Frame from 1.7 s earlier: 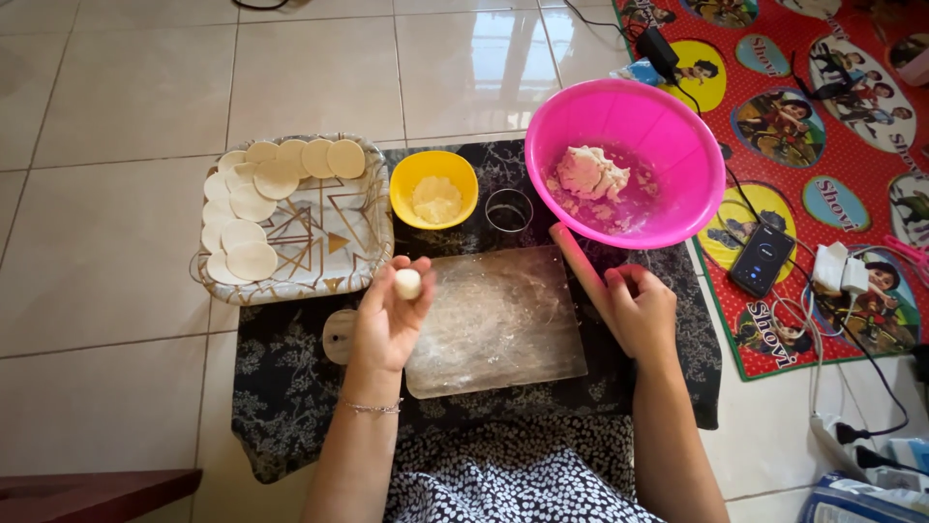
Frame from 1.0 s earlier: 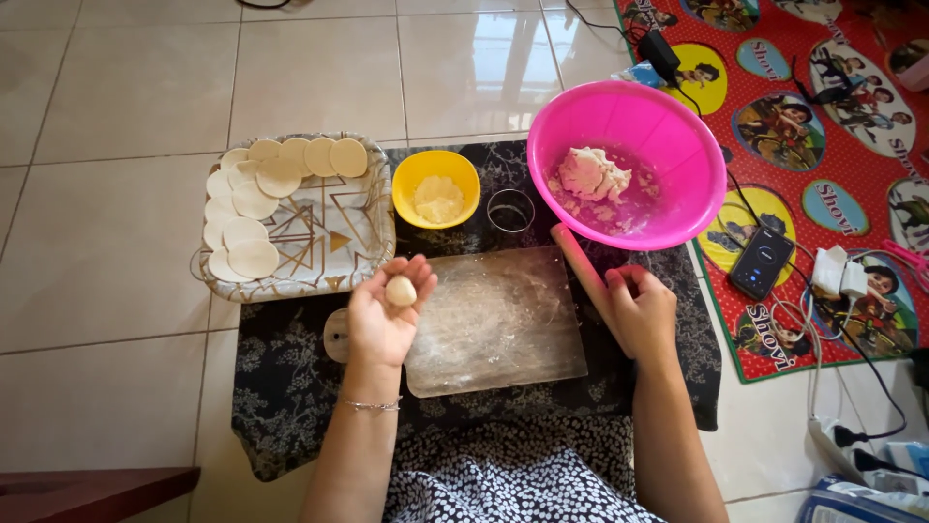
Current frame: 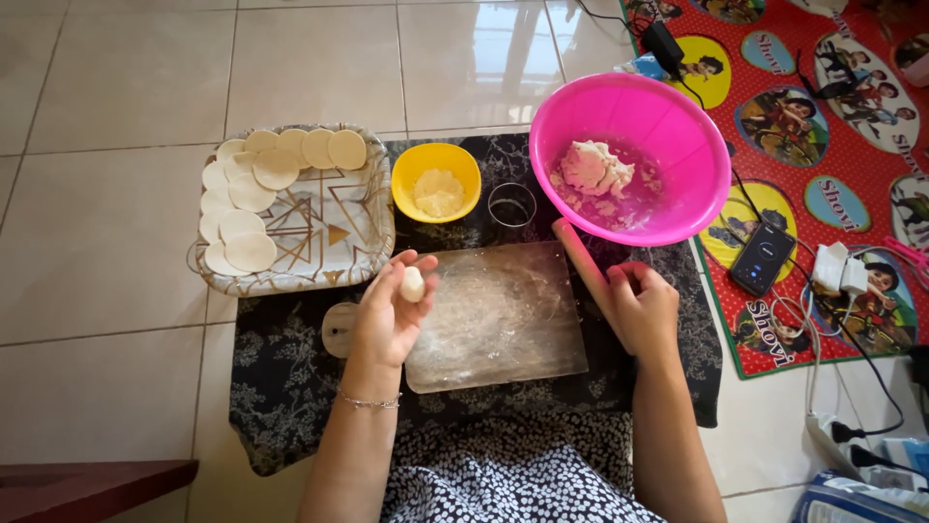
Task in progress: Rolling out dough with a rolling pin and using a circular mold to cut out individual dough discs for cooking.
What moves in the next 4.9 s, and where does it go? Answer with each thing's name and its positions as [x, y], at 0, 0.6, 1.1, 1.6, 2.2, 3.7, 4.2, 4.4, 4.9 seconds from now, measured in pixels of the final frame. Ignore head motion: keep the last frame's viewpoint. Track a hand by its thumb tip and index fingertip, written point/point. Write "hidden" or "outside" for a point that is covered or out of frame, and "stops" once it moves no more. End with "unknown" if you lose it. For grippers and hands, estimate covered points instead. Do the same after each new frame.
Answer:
small dough ball: [412, 285] [404, 298] [397, 309] [422, 283] [390, 297] hidden [556, 278] [550, 278] [535, 278]
left hand: [397, 264]/[412, 258] [354, 259]/[385, 296] [372, 258]/[404, 276] [400, 265]/[416, 257] [360, 258]/[400, 280] [532, 360]/[508, 305] [508, 310]/[470, 250] [473, 282]/[466, 249] [438, 264]/[443, 269]
right hand: [615, 268]/[615, 268] [614, 268]/[615, 268] [616, 269]/[616, 269] [614, 269]/[615, 269] [628, 266]/[627, 268] [598, 242]/[572, 288] [567, 247]/[539, 255] [577, 238]/[565, 282] [551, 258]/[528, 258]

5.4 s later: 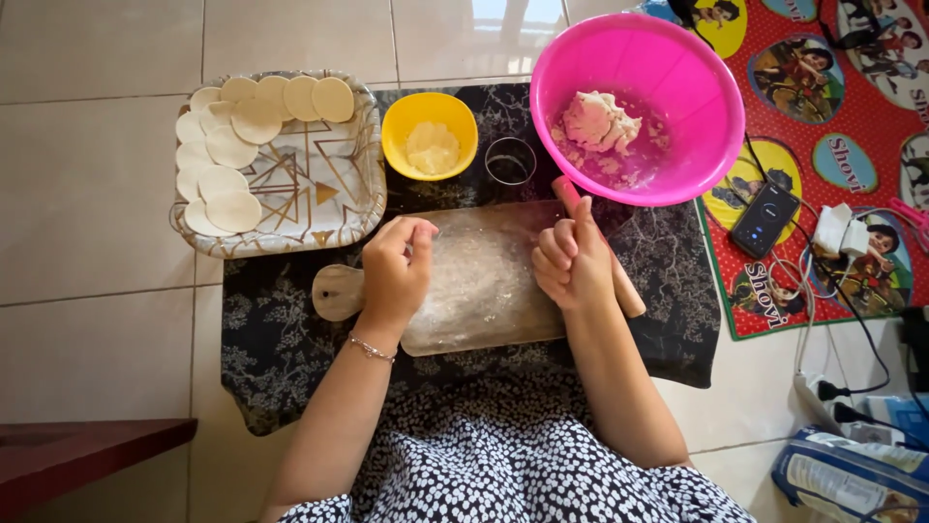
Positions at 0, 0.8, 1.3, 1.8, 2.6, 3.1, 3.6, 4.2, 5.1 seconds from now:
small dough ball: hidden hidden [518, 261] hidden hidden [557, 250] [527, 263] hidden hidden
right hand: [595, 189]/[573, 251] [572, 218]/[554, 261] [527, 246]/[508, 230] [559, 227]/[539, 277] [585, 221]/[564, 277] [589, 220]/[547, 231] [551, 240]/[518, 239] [583, 224]/[569, 278] [577, 223]/[560, 277]

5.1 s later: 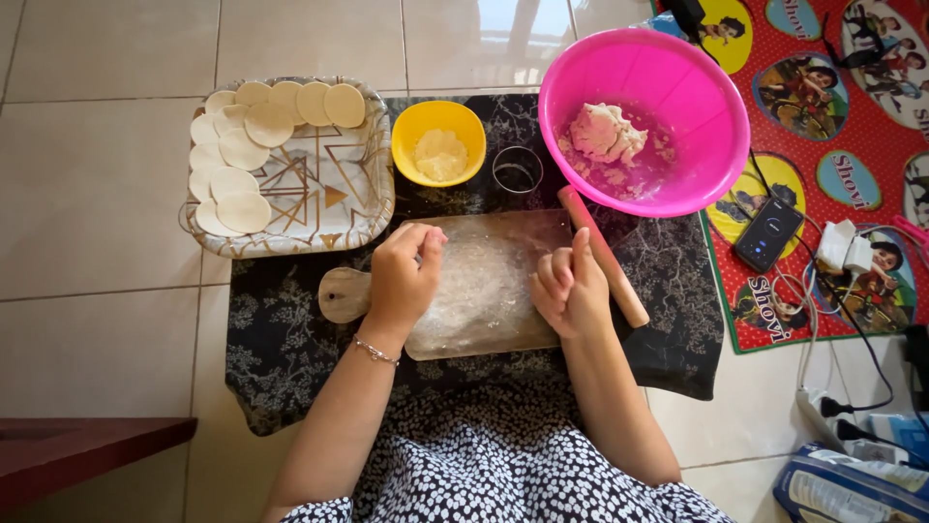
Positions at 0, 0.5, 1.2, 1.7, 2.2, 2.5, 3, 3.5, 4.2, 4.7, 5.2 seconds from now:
small dough ball: hidden [559, 292] [558, 281] [525, 264] [528, 261] [530, 259] [548, 265] [564, 270] [560, 272] [530, 280] [530, 273]
right hand: [582, 230]/[564, 282] [581, 233]/[561, 275] [583, 232]/[544, 250] [552, 248]/[530, 239] [582, 229]/[565, 283] [552, 251]/[520, 230] [606, 212]/[582, 275] [588, 232]/[552, 251] [569, 243]/[537, 241] [545, 259]/[532, 262] [597, 232]/[575, 286]

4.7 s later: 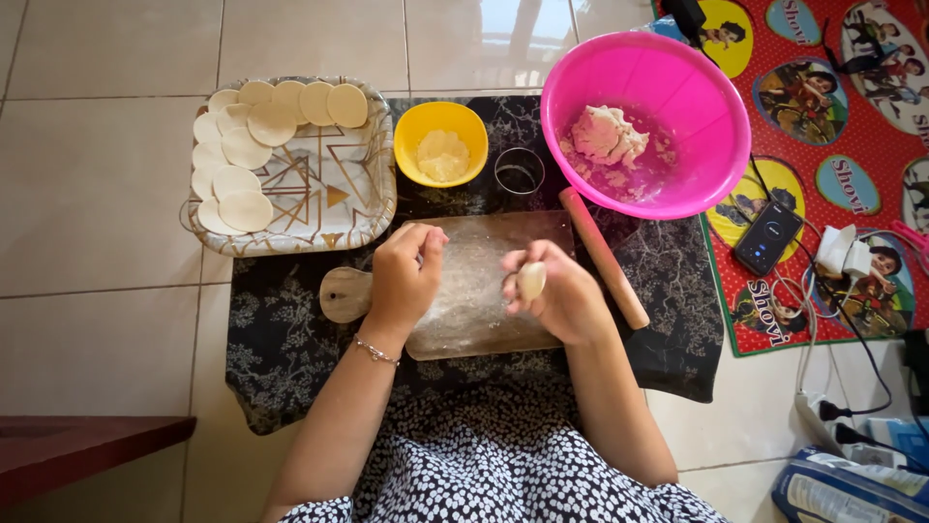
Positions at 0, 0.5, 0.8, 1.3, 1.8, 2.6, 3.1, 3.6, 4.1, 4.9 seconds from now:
small dough ball: [531, 280] [531, 274] [531, 270] [567, 291] [552, 276] [579, 268] [494, 254] [423, 243] hidden hidden
left hand: [437, 230]/[444, 244] [438, 230]/[445, 242] [438, 231]/[445, 243] [437, 232]/[444, 243] [439, 231]/[445, 243] [438, 230]/[446, 242] [533, 283]/[528, 243] [416, 214]/[437, 220] [379, 207]/[407, 247] [356, 210]/[392, 248]
right hand: [547, 259]/[533, 263] [599, 233]/[577, 286] [552, 251]/[529, 247] [583, 233]/[566, 281] [565, 242]/[543, 265] [611, 222]/[568, 253] [583, 236]/[513, 232] [660, 244]/[611, 236] [640, 238]/[605, 243] [632, 238]/[600, 245]

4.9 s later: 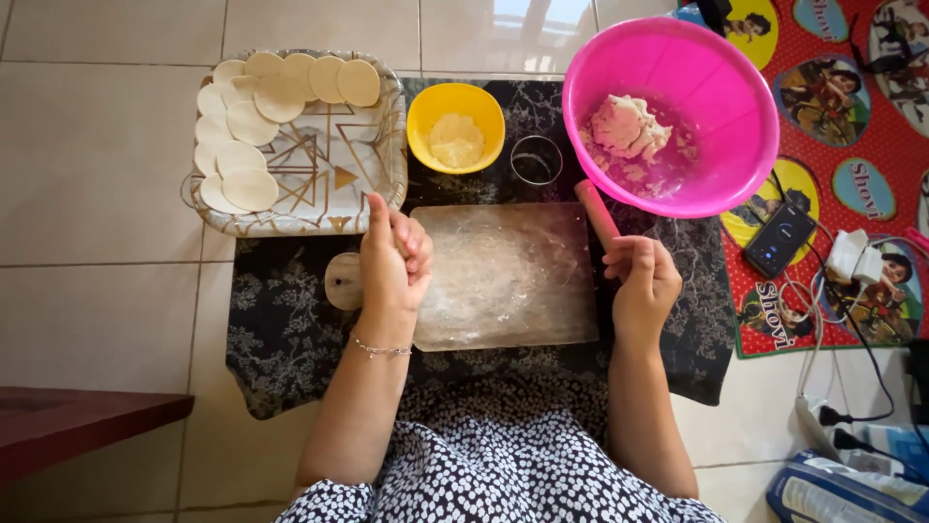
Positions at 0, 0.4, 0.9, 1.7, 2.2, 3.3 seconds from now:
small dough ball: hidden [416, 246] [419, 250] [425, 257] [464, 240] [508, 232]
left hand: [365, 195]/[401, 236] [403, 203]/[432, 213] [364, 202]/[397, 244] [414, 214]/[444, 187] [450, 218]/[467, 194] [519, 243]/[511, 228]
right hand: [651, 237]/[616, 242] [661, 242]/[615, 245] [667, 246]/[615, 245] [582, 250]/[564, 252] [459, 256]/[473, 231] [512, 241]/[517, 240]

